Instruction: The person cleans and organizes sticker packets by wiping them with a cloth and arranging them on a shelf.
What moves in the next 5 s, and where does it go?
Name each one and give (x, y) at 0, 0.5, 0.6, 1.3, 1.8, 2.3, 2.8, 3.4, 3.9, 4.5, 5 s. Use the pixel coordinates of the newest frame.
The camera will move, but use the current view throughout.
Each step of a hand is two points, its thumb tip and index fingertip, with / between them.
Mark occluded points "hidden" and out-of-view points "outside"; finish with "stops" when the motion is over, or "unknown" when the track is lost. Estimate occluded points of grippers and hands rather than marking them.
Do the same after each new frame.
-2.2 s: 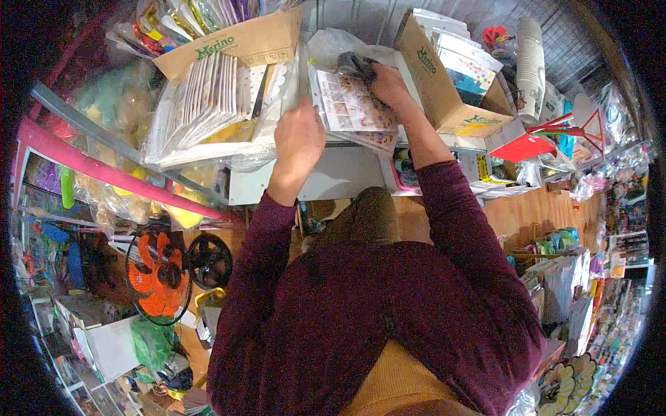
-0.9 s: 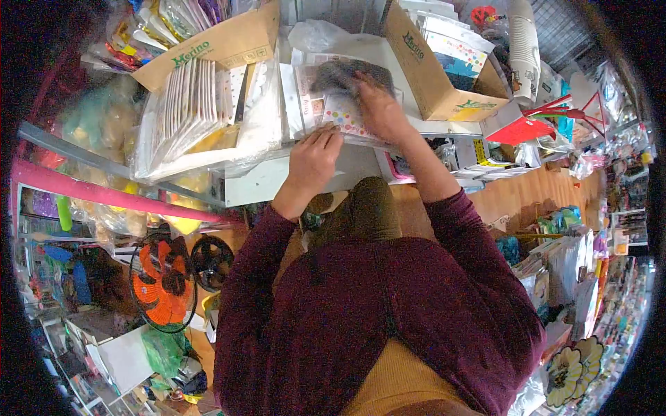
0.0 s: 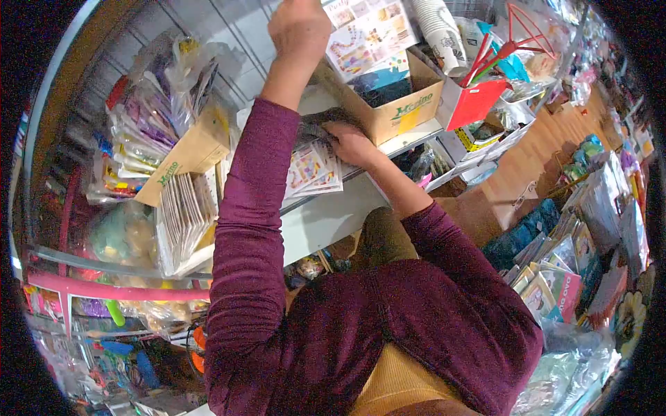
dark grey cloth: (321, 122) (330, 119) (331, 118) (339, 118) (311, 128) (307, 131) (313, 126) (273, 155) (277, 121) (283, 120) (284, 93)
white packet with picture grid: (366, 36) (388, 40) (390, 44) (383, 64) (364, 70) (331, 84) stops
white packet with picture grid: (311, 166) (311, 166) (311, 166) (311, 166) (311, 166) (311, 166) (308, 150) (314, 155) (317, 150) (317, 150) (297, 135)
left hand: outside outside (346, 2)/outside (354, 37)/(348, 28) (331, 51)/(322, 35) (252, 199)/(240, 192) (264, 179)/(258, 178) (289, 191)/(284, 191) (284, 189)/(280, 187) (286, 188)/(283, 190) (260, 171)/(252, 164)
right hand: (331, 140)/(323, 126) (331, 143)/(322, 128) (330, 141)/(322, 126) (332, 142)/(321, 127) (330, 141)/(324, 129) (332, 142)/(323, 126) (340, 129)/(331, 112) (296, 179)/(281, 162) (302, 121)/(289, 112) (295, 132)/(294, 123) (317, 105)/(309, 91)

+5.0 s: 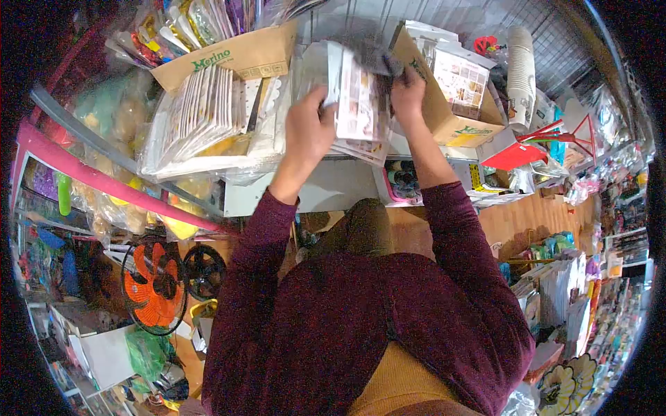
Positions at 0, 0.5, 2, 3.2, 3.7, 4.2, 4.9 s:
dark grey cloth: (373, 54) (420, 74) (371, 88) hidden (365, 89) (367, 91) (346, 106)
white packet with picture grid: (357, 96) (348, 114) (510, 79) (469, 99) (461, 91) stops
blue star balloon packet: hidden hidden (408, 125) (408, 125) (408, 125) (352, 106) (346, 113)
left hand: (334, 106)/(327, 96) (336, 153)/(342, 143) (491, 16)/(489, 8) (455, 72)/(458, 67) (334, 82)/(323, 72) (302, 102)/(299, 98) (323, 121)/(316, 121)
right hand: (396, 81)/(395, 66) (435, 78)/(435, 56) (384, 99)/(378, 87) (384, 95)/(376, 83) (381, 97)/(378, 87) (389, 95)/(386, 79) (344, 147)/(334, 129)

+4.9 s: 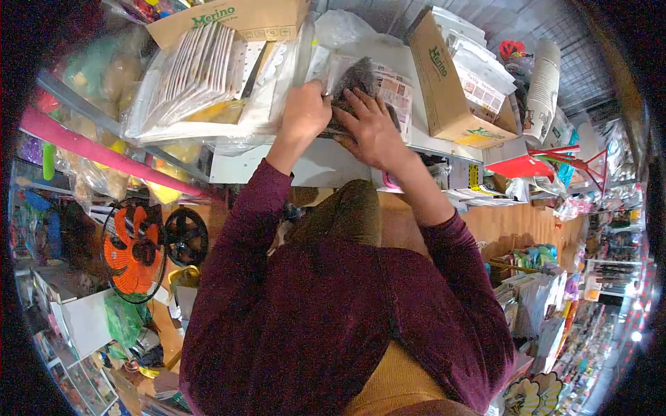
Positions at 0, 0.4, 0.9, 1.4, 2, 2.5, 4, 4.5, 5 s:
dark grey cloth: (356, 83) (357, 83) (370, 84) (377, 85) (374, 84) (367, 86) (335, 104) (336, 72) (349, 119)
blue star balloon packet: (356, 92) (354, 94) (352, 95) (361, 98) (362, 96) (355, 95) (351, 105) (343, 114) (357, 105)
left hand: (328, 96)/(320, 94) (332, 104)/(326, 92) (328, 111)/(324, 93) (338, 123)/(335, 112) (345, 108)/(340, 103) (336, 118)/(324, 113) (337, 139)/(340, 146) (334, 139)/(338, 149) (346, 137)/(349, 155)
right hand: (347, 126)/(339, 106) (358, 114)/(348, 98) (381, 113)/(377, 95) (385, 110)/(383, 93) (383, 112)/(380, 96) (374, 116)/(367, 101) (344, 114)/(333, 100) (335, 71)/(332, 60) (349, 121)/(350, 105)

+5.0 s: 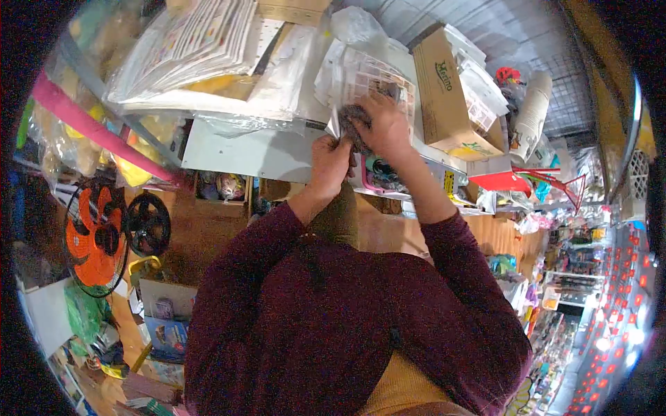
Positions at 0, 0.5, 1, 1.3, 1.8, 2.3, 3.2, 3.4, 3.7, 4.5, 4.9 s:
dark grey cloth: (356, 116) (381, 73) (383, 108) (396, 90) hidden hidden (430, 93) (435, 92) (362, 94) (342, 75) (359, 121)
blue star balloon packet: (373, 104) (374, 112) (367, 105) (371, 107) (388, 104) (376, 111) (364, 95) (353, 102) (354, 106) (347, 110) (348, 104)
left hand: (352, 134)/(353, 152) (354, 133)/(354, 146) (354, 133)/(351, 150) (361, 130)/(357, 151) (335, 104)/(358, 91) (337, 107)/(339, 97) (347, 126)/(343, 126) (347, 132)/(344, 130) (340, 141)/(340, 133) (341, 141)/(339, 139) (340, 140)/(334, 139)
right hand: (355, 119)/(360, 102) (385, 74)/(391, 67) (381, 109)/(390, 99) (401, 94)/(408, 90) (402, 97)/(402, 94) (405, 93)/(406, 91) (427, 91)/(433, 86) (436, 95)/(449, 82) (347, 113)/(345, 97) (346, 73)/(345, 66) (366, 120)/(369, 105)

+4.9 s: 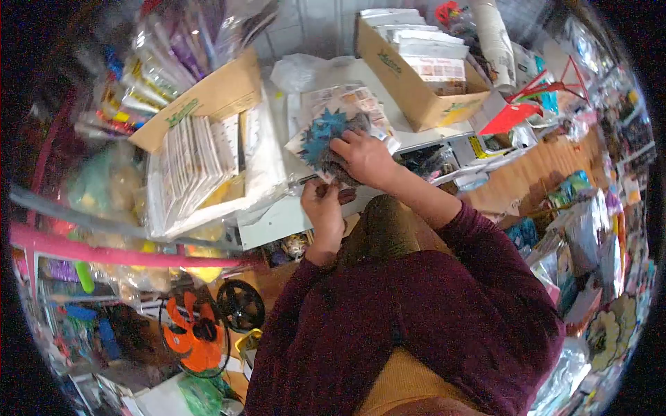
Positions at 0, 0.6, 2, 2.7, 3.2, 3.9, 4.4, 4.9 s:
dark grey cloth: (339, 156) (371, 123) (373, 123) (374, 120) (374, 120) (329, 115) (338, 89) (330, 107)
blue star balloon packet: (331, 140) (294, 107) (441, 71) stops
left hand: (335, 179)/(330, 181) (287, 163)/(284, 162) (456, 44)/(472, 29) (324, 138)/(304, 140) (322, 144)/(316, 159) (318, 153)/(315, 152) (317, 148)/(312, 152) (321, 152)/(315, 156)
right hand: (344, 151)/(338, 137) (372, 119)/(374, 107) (374, 124)/(374, 110) (376, 119)/(378, 107) (376, 122)/(377, 109) (331, 141)/(320, 120) (346, 87)/(339, 79) (337, 123)/(326, 102)

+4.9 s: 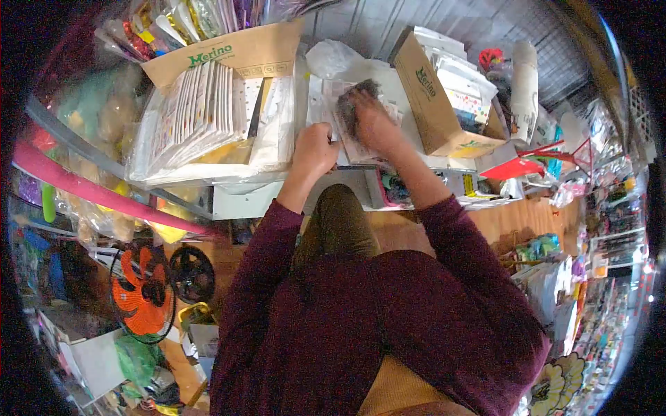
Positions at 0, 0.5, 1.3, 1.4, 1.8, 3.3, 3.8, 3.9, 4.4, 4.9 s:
dark grey cloth: (356, 104) (376, 116) (380, 101) (350, 112) (379, 98) (379, 110) (410, 104) (399, 113) stops
white packet with picture grid: (357, 127) (358, 126) (359, 126) (361, 130) (358, 125) (359, 128) (395, 94) (427, 68) (475, 81) (469, 88)
left hand: (335, 144)/(328, 146) (333, 140)/(327, 141) (340, 143)/(332, 145) (339, 140)/(330, 143) (339, 141)/(329, 143) (343, 168)/(349, 163) (358, 57)/(357, 47) (397, 27)/(396, 18) (476, 44)/(474, 39) (468, 55)/(468, 49)
right hand: (356, 122)/(353, 98) (387, 125)/(373, 104) (384, 115)/(382, 94) (353, 132)/(347, 110) (387, 104)/(383, 97) (379, 123)/(373, 107) (399, 126)/(393, 110) stops

